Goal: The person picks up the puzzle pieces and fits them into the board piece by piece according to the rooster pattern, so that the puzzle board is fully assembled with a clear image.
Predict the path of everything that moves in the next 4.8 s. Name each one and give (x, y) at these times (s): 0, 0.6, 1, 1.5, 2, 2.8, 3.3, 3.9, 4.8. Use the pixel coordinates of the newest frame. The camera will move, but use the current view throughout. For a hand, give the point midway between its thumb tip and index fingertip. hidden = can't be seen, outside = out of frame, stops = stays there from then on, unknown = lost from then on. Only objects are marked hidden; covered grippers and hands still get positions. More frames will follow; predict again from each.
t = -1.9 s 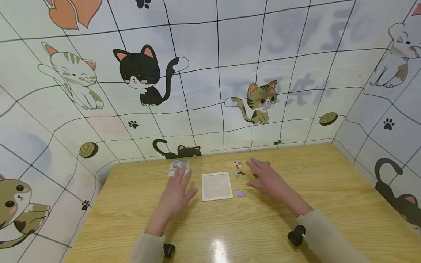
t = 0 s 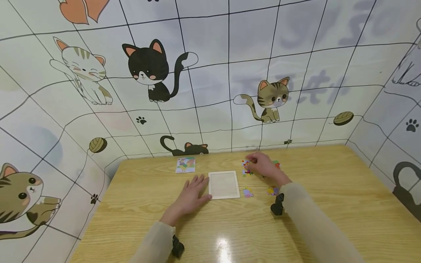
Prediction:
purple corner puzzle piece with red and yellow: (245, 164) (246, 163) (246, 163) (246, 162) (246, 160) (226, 169) (216, 176) (215, 177) (214, 178)
right hand: (249, 162) (248, 164) (248, 163) (249, 161) (250, 158) (230, 166) (220, 173) stops

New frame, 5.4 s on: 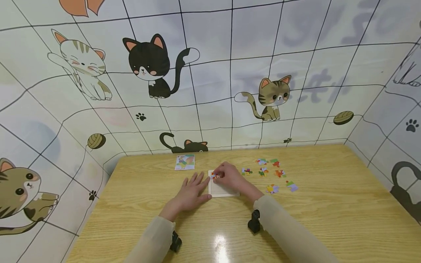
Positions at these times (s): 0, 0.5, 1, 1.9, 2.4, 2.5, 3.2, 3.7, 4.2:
right hand: (216, 178) (216, 179) (216, 179) (215, 178) (229, 166) (236, 163) (265, 156) (266, 159) (264, 161)

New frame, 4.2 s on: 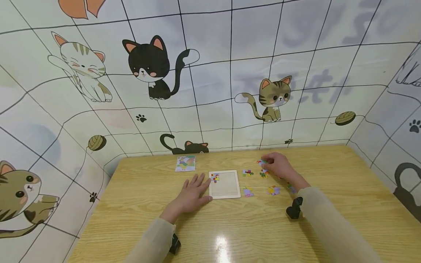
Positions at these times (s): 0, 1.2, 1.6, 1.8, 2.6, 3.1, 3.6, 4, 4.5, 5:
lavender and teal edge puzzle piece: (262, 162) (262, 162) (262, 162) (256, 160) (227, 172) (223, 175) stops
right hand: (264, 162) (265, 162) (264, 161) (258, 159) (229, 170) (226, 173) (226, 175) (225, 176) stops

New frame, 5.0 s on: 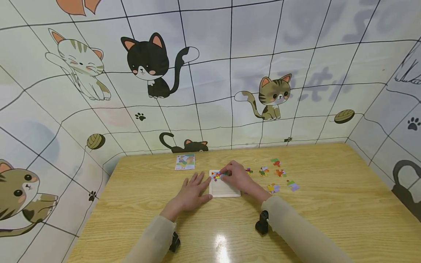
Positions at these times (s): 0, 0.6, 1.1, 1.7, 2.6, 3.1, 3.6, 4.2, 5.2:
green and red corner puzzle piece: (276, 161) (276, 161) (276, 161) (276, 161) (276, 161) (278, 160) (276, 160) (255, 166) (232, 173)
right hand: (223, 176) (227, 172) (265, 158) (281, 158) (277, 162) (280, 160) (279, 158) (258, 164) (236, 171)

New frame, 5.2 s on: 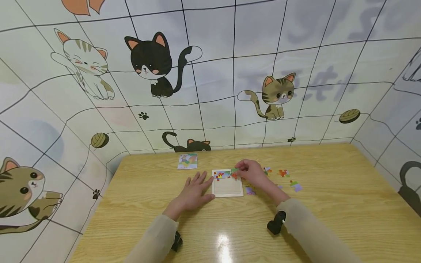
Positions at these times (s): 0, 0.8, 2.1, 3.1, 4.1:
right hand: (239, 171) (237, 173) (235, 175) (252, 168) (253, 170)

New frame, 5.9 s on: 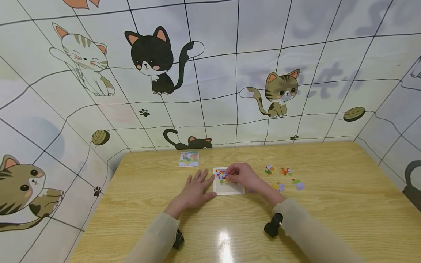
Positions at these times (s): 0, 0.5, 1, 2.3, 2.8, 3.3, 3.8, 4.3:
right hand: (229, 176) (224, 177) (224, 177) (220, 181) stops

